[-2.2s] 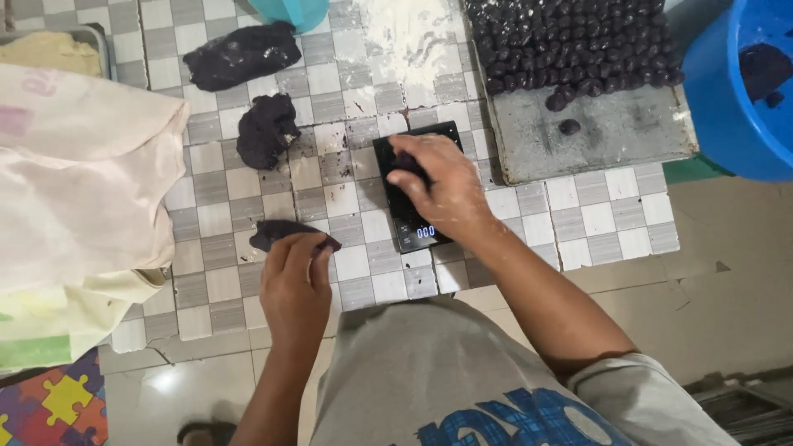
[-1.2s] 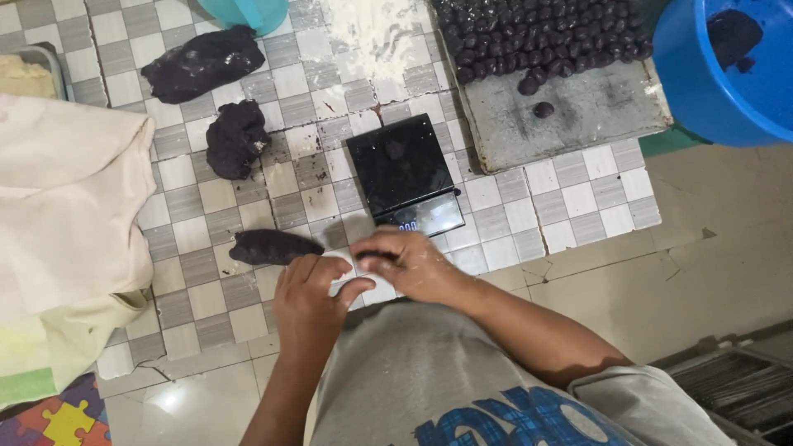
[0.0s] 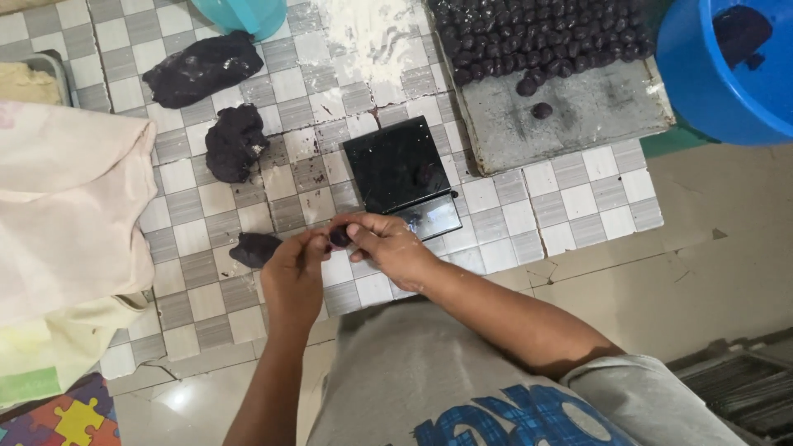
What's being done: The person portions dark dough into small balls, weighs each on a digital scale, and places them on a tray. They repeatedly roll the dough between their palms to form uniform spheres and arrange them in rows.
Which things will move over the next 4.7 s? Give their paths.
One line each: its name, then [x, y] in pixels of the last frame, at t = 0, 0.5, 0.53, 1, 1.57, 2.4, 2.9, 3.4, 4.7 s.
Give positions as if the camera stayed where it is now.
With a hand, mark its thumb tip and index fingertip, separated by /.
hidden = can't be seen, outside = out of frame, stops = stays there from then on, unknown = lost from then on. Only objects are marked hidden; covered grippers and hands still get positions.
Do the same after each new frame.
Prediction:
dark dough ball: [339, 234] hidden hidden hidden [343, 276] [301, 241] hidden hidden [542, 60]
left hand: [319, 240]/[323, 235] [366, 243]/[355, 220] [370, 247]/[357, 220] [342, 260]/[328, 238] [270, 239]/[350, 183] [225, 234]/[291, 191] [365, 207]/[407, 167] [315, 207]/[392, 163] [363, 249]/[336, 224]
right hand: [347, 230]/[335, 219] [370, 251]/[346, 236] [374, 248]/[352, 234] [401, 178]/[396, 131] [315, 290]/[306, 198] [355, 192]/[364, 143] [351, 316]/[310, 248] [371, 333]/[342, 250] [524, 79]/[542, 58]

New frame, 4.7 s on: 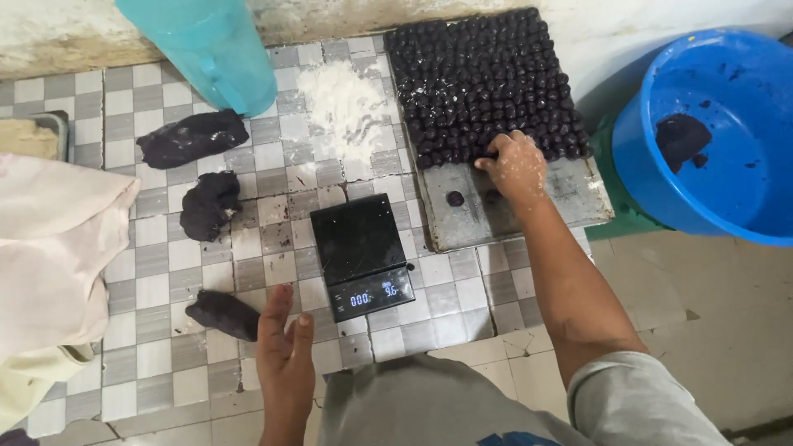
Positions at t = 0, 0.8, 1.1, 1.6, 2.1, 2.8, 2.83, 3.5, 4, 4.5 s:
small dark dough log: [226, 313] [226, 313] [226, 313] [232, 312] [233, 313] [228, 314] [229, 314] [235, 314] [236, 306] [240, 307]
dark dough ball: [328, 251] [328, 251] [328, 251] [328, 251] [354, 237] [438, 170] [440, 172] hidden hidden hidden
dark dough ball: hidden hidden hidden hidden hidden hidden hidden hidden [280, 303] [333, 256]
left hand: [303, 316]/[284, 289] [339, 331]/[328, 304] [300, 342]/[294, 317] [254, 336]/[244, 305] [246, 349]/[256, 308] [260, 348]/[251, 316] [260, 348]/[252, 316] [251, 348]/[268, 309] [262, 319]/[256, 302] [266, 320]/[257, 302]
right hand: [478, 166]/[494, 151] [477, 177]/[466, 159] [453, 194]/[445, 185] [406, 180]/[410, 161] [346, 244]/[343, 214] [438, 179]/[438, 164] [440, 178]/[441, 165] [401, 196]/[429, 146] [241, 319]/[250, 299] [301, 269]/[290, 258]

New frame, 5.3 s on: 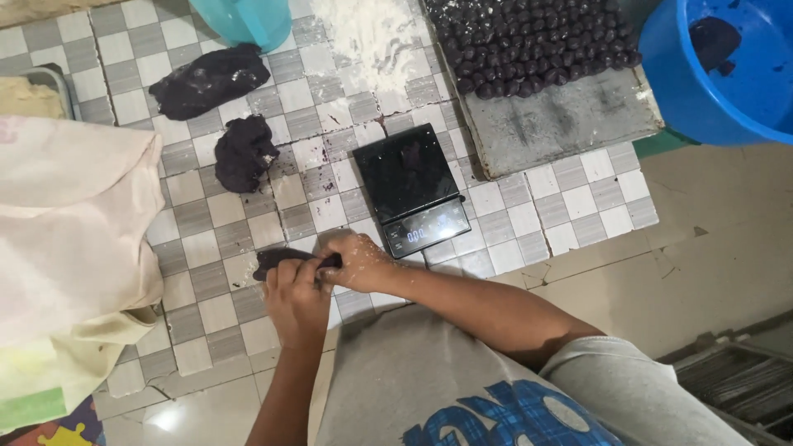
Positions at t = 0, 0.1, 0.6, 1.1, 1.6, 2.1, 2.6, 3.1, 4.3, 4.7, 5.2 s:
dark dough ball: [413, 154] [413, 154] [395, 191] [372, 243] [367, 288] [466, 159] [421, 176] [422, 162] [422, 162] [421, 169] [420, 176]
dark dough ball: [332, 260] [336, 257] [391, 181] [383, 177] [383, 177] [383, 177] [383, 177] [318, 272] [390, 220] [386, 184] [393, 170]
left hand: [326, 271]/[317, 266] [332, 268]/[320, 263] [334, 272]/[321, 254] [361, 253]/[365, 249] [359, 279]/[371, 282] [295, 275]/[296, 270] [298, 288]/[302, 272] [302, 295]/[303, 277] [275, 287]/[269, 267] [274, 300]/[289, 299] [308, 301]/[307, 287]
right hand: [311, 271]/[314, 258] [319, 264]/[317, 254] [397, 186]/[380, 166] [368, 248]/[361, 226] [364, 297]/[346, 264] [470, 156]/[455, 147] [407, 188]/[409, 162] [333, 276]/[323, 257] [379, 219]/[364, 211] [370, 185]/[388, 183] [408, 188]/[400, 169]

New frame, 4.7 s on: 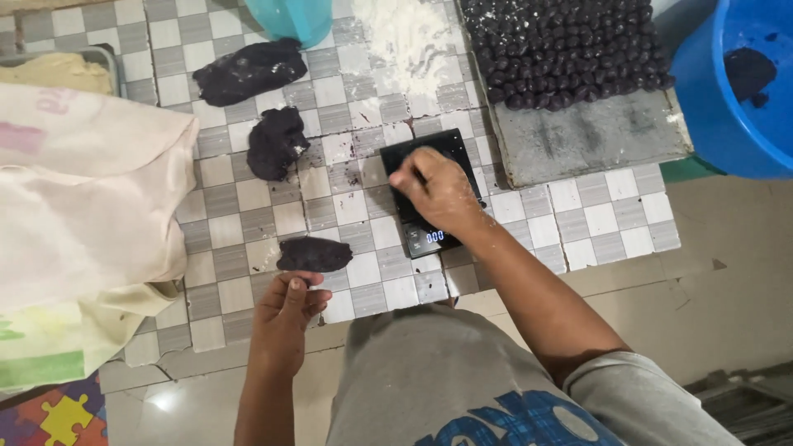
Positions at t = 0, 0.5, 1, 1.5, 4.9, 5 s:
dark dough ball: [451, 167] [447, 175] [387, 292] [493, 196] [571, 108] [571, 108]
left hand: [295, 281]/[310, 282] [328, 286]/[328, 273] [377, 287]/[376, 303] [322, 267]/[332, 265] [439, 272]/[465, 200] [413, 209]/[470, 187]
right hand: [400, 178]/[417, 178] [435, 185]/[429, 165] [376, 324]/[368, 263] [478, 205]/[468, 180] [391, 308]/[373, 254] [424, 370]/[383, 298]

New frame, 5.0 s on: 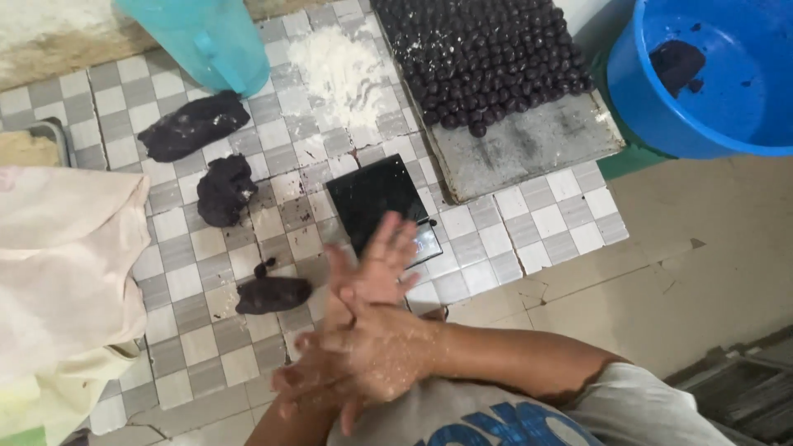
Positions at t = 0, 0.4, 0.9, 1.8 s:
small dark dough log: [273, 294] [273, 294] [273, 294] [288, 277]
dark dough ball: hidden [427, 204] [460, 134] [504, 133]
left hand: [332, 242]/[393, 212] [229, 278]/[282, 214] [242, 313]/[254, 275] [309, 301]/[287, 275]
right hand: [358, 399]/[317, 331] [452, 179]/[422, 188] [458, 143]/[455, 120] [501, 135]/[503, 124]

